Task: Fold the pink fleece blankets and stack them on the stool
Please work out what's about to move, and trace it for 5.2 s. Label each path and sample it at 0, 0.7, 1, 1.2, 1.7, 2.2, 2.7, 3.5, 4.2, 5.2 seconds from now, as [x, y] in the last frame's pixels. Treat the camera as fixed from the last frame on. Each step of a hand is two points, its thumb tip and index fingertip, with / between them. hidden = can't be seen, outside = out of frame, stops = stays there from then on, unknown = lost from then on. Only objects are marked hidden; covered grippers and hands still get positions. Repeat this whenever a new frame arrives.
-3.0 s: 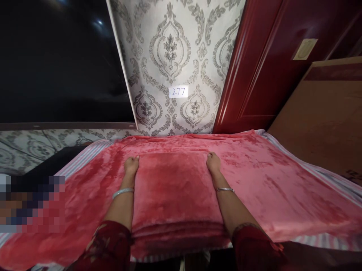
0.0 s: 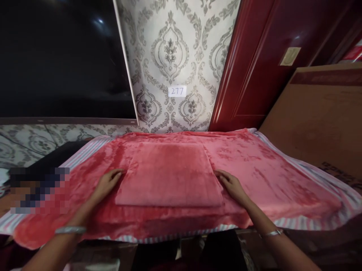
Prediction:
left hand: [123, 175]/[125, 176] [124, 181]/[124, 182] [127, 184]/[123, 184] [121, 184]/[120, 184] [132, 181]/[128, 178] [136, 182]/[132, 179] [137, 184]/[138, 181] [130, 186]/[132, 183] [130, 180]/[127, 179] [133, 183]/[131, 180]
right hand: [219, 178]/[212, 174] [221, 185]/[217, 183] [218, 186]/[213, 181] [215, 192]/[209, 184] [214, 190]/[212, 189] [218, 185]/[216, 185] [216, 189]/[215, 187] [217, 190]/[216, 190] [218, 187]/[216, 189] [218, 186]/[218, 190]

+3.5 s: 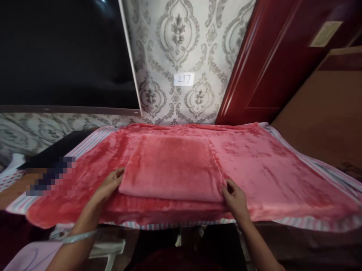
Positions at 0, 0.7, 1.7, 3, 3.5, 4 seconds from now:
left hand: [133, 177]/[135, 174] [133, 171]/[130, 170] [135, 173]/[134, 171] [131, 172]/[127, 177] [123, 179]/[120, 182] [128, 167]/[125, 171]

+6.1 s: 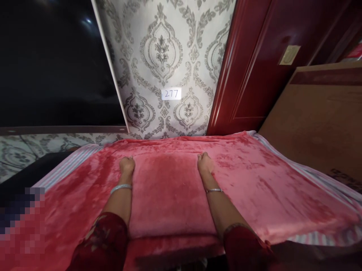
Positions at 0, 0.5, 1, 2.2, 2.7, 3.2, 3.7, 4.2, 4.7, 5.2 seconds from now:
left hand: [133, 157]/[131, 159] [133, 156]/[131, 159] [116, 195]/[115, 200] [108, 236]/[109, 220] [108, 229]/[116, 206] [103, 233]/[114, 212] [152, 174]/[151, 161] [161, 164]/[157, 158] [154, 161]/[149, 158] [146, 160]/[142, 159]
right hand: [200, 155]/[201, 157] [198, 157]/[199, 157] [205, 185]/[204, 184] [224, 232]/[219, 209] [228, 227]/[214, 203] [232, 230]/[216, 208] [195, 164]/[193, 155] [182, 162]/[185, 159] stops

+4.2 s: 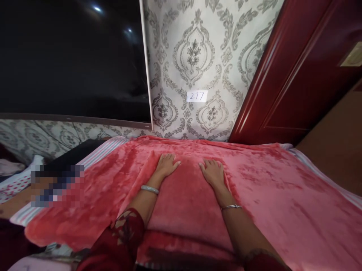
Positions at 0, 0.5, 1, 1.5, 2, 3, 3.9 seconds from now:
left hand: [178, 163]/[174, 156] [172, 158]/[167, 155] [165, 156]/[160, 155] [165, 156]/[160, 155] [165, 157]/[161, 155] [178, 168]/[179, 160] [178, 166]/[179, 158]
right hand: [200, 164]/[203, 162] [201, 163]/[203, 161] [201, 163]/[203, 162] [202, 162]/[204, 162] [202, 162]/[205, 160] [186, 167]/[186, 160] [208, 170]/[212, 163]

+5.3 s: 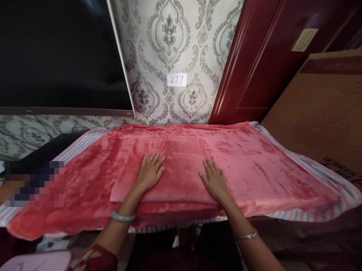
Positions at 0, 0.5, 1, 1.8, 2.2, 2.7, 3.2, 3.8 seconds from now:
left hand: [162, 167]/[164, 157] [181, 179]/[181, 165] [177, 182]/[175, 167] [152, 154]/[152, 145] [159, 153]/[158, 145] [159, 152]/[158, 145] [171, 147]/[172, 141] [162, 146]/[158, 141]
right hand: [201, 173]/[203, 162] [187, 173]/[185, 161] [186, 176]/[184, 164] [168, 158]/[164, 147] [168, 156]/[169, 148] [190, 152]/[195, 145] [175, 146]/[175, 141] [184, 146]/[186, 142]

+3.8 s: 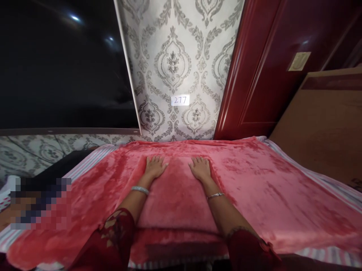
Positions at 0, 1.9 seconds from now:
left hand: [167, 164]/[164, 158] [142, 156]/[142, 160]
right hand: [190, 163]/[192, 159] [210, 159]/[210, 161]

